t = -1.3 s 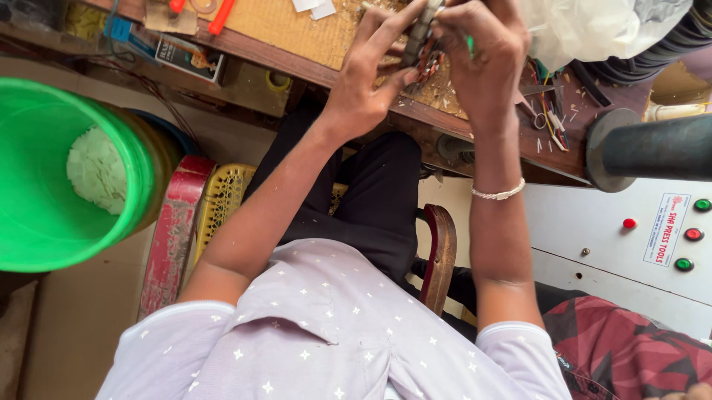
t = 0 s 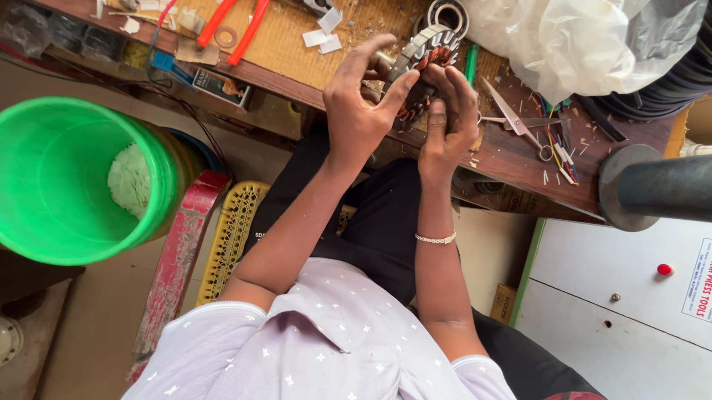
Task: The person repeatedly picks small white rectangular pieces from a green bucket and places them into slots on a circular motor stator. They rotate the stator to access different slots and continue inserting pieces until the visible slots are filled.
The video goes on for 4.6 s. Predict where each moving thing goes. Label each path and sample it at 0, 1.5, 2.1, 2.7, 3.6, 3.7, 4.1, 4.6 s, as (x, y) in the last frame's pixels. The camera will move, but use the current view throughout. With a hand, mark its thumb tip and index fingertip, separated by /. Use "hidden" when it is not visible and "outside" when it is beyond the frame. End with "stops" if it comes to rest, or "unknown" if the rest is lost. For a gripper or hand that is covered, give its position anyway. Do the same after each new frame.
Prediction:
circular motor stator with shaft: (423, 73) (428, 60) (437, 65) stops
small white rectangular piece: (330, 20) (330, 20) (330, 20) (337, 29) (365, 220) (374, 221) (385, 205) (415, 184)
left hand: (413, 73)/(393, 43) (430, 93)/(426, 37) (328, 32)/(309, 11) (338, 35)/(337, 17) (358, 231)/(366, 207) (364, 228)/(372, 207) (388, 206)/(367, 202) (410, 185)/(395, 176)
right hand: (438, 99)/(452, 71) (438, 76)/(444, 48) (462, 63)/(477, 31) (472, 56)/(486, 34) (366, 202)/(363, 204) (374, 203)/(370, 207) (383, 211)/(384, 202) (413, 180)/(414, 181)

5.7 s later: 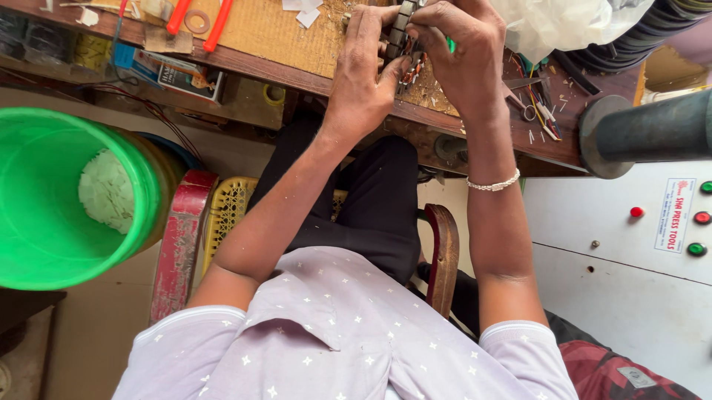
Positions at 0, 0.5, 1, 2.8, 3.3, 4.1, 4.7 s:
circular motor stator with shaft: (403, 36) (424, 14) (414, 25) (426, 31) (423, 33) (423, 33) (415, 37)
small white rectangular piece: (310, 3) (310, 3) (310, 3) outside (384, 136) (380, 166) (416, 48)
left hand: (405, 57)/(401, 12) (437, 25)/(398, 15) (407, 37)/(382, 6) outside (383, 139)/(375, 135) (390, 159)/(371, 165) (421, 68)/(404, 23)
right hand: (409, 25)/(417, 17) (430, 48)/(460, 4) (424, 50)/(444, 6) (439, 49)/(444, 23) (385, 136)/(383, 124) (382, 168)/(389, 160) (425, 41)/(429, 44)

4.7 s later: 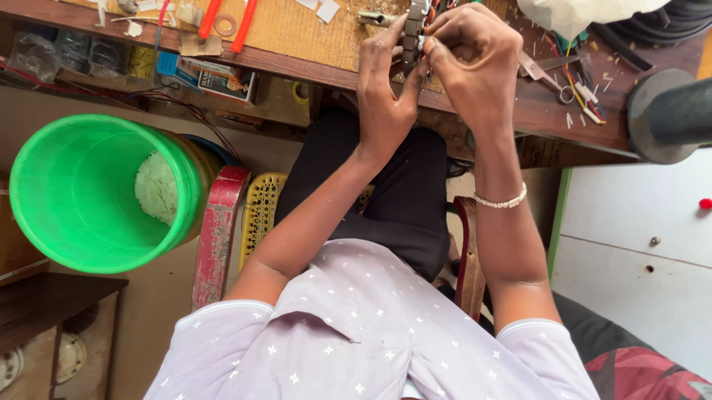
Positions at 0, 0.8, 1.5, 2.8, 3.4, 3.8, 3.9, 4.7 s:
circular motor stator with shaft: (418, 31) (414, 37) (436, 19) (431, 38) (444, 31) (435, 31) (438, 25) (421, 30)
small white rectangular piece: (327, 10) (327, 10) (327, 10) (327, 10) (327, 10) (327, 10) (333, 12) (390, 127)
left hand: (426, 61)/(405, 18) (412, 40)/outside (422, 1)/outside (427, 45)/(412, 19) (334, 45)/(324, 27) (336, 26)/(315, 1) (338, 24)/outside (371, 118)/(370, 115)
right hand: (427, 34)/(432, 37) (429, 9)/(426, 1) (445, 41)/(440, 31) (446, 48)/(433, 17) (461, 38)/(452, 13) (456, 44)/(451, 20) (458, 41)/(455, 17) (386, 140)/(389, 124)

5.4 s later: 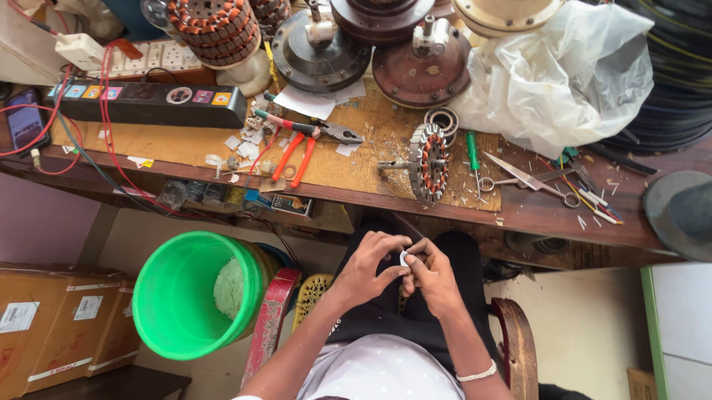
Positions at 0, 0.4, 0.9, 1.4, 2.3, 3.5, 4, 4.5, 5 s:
circular motor stator with shaft: (428, 163) (428, 163) (428, 163) (413, 164) (424, 157) (415, 160) (414, 160) (415, 169) (413, 169)
small white rectangular piece: (404, 258) (398, 254) (399, 201) (374, 151) hidden hidden hidden hidden hidden
left hand: (404, 269)/(403, 245) (403, 251)/(390, 259) (393, 208)/(379, 193) (392, 179)/(376, 148) (400, 158)/(378, 142) (388, 171)/(373, 151) (397, 170)/(387, 143) (388, 157)/(389, 149) (394, 160)/(394, 143)
right hand: (407, 256)/(409, 257) (403, 263)/(405, 252) (413, 204)/(419, 207) (395, 148)/(395, 147) (418, 167)/(411, 168) (410, 169)/(411, 161) (397, 165)/(401, 147) (400, 147)/(404, 130) (389, 155)/(396, 133)

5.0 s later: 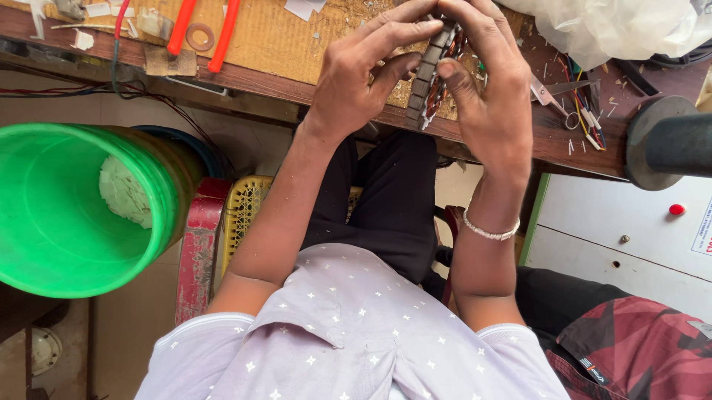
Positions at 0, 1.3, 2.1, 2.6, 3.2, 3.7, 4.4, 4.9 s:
circular motor stator with shaft: (436, 71) (441, 70) (441, 70) (441, 70) (429, 74) (418, 72) (429, 76) (420, 71)
small white rectangular piece: (299, 8) (311, 141) hidden hidden (455, 103) (439, 74) (438, 66) hidden
left hand: (418, 55)/(433, 26) (307, 143)/(296, 136) (384, 274)/(374, 262) (413, 232)/(388, 238) (446, 116)/(414, 63) (417, 101)/(414, 48) (423, 99)/(417, 58) (419, 100)/(414, 52)
right hand: (436, 67)/(453, 9) (455, 190)/(439, 154) (368, 245)/(369, 239) (397, 239)/(406, 230) (464, 100)/(468, 107) (457, 74)/(458, 79) (454, 58)/(452, 63) (433, 64)/(444, 69)

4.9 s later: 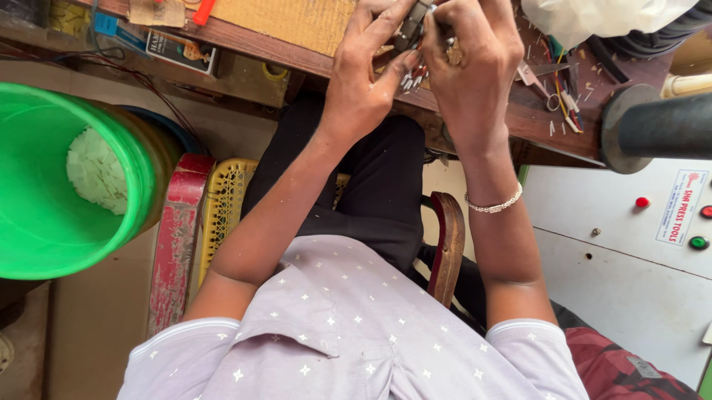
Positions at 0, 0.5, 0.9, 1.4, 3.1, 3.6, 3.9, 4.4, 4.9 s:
circular motor stator with shaft: (414, 36) (430, 35) (449, 23) (439, 34) (442, 49) stops
left hand: (416, 58)/(413, 2) (427, 74)/(428, 2) (459, 17)/outside (434, 25)/outside (331, 22)/outside unknown
right hand: (431, 14)/(443, 17) (431, 36)/(441, 18) (481, 61)/(471, 49) (457, 68)/(452, 62) (475, 39)/(467, 34) unknown

